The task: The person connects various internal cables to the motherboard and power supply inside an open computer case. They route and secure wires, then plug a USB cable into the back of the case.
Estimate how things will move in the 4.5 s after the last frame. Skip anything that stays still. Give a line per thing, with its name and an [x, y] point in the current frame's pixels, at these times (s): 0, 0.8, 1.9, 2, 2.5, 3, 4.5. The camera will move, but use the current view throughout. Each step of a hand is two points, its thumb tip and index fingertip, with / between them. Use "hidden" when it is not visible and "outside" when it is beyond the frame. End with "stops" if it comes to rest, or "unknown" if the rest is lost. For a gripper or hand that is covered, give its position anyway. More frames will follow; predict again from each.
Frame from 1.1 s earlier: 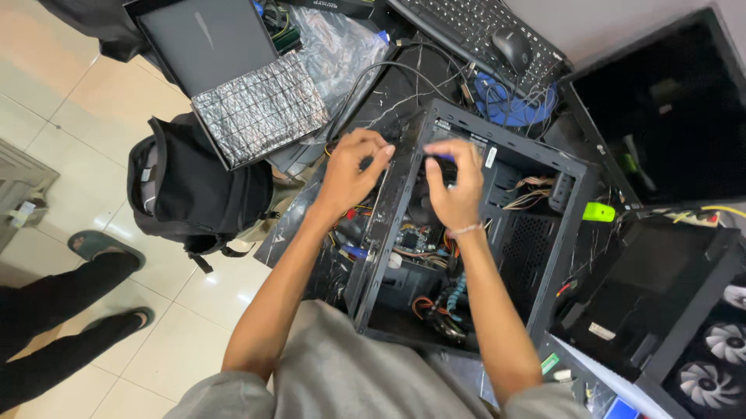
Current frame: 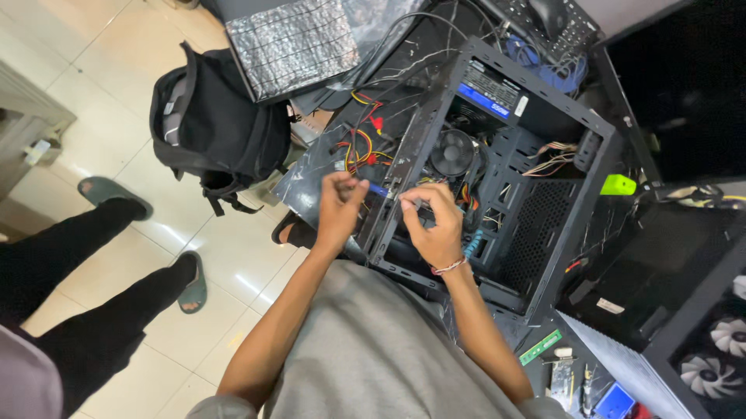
left hand: [366, 182]/[349, 177] [366, 178]/[378, 182] [388, 173]/[382, 161] [407, 175]/[405, 184] [475, 234]/[484, 232] [364, 180]/[351, 179] [357, 171]/[357, 174]
right hand: [407, 199]/[405, 198] [394, 198]/[391, 195] [486, 220]/[476, 224] [487, 219]/[475, 226] [513, 226]/[511, 223] [433, 212]/[433, 202] [382, 196]/[386, 196]

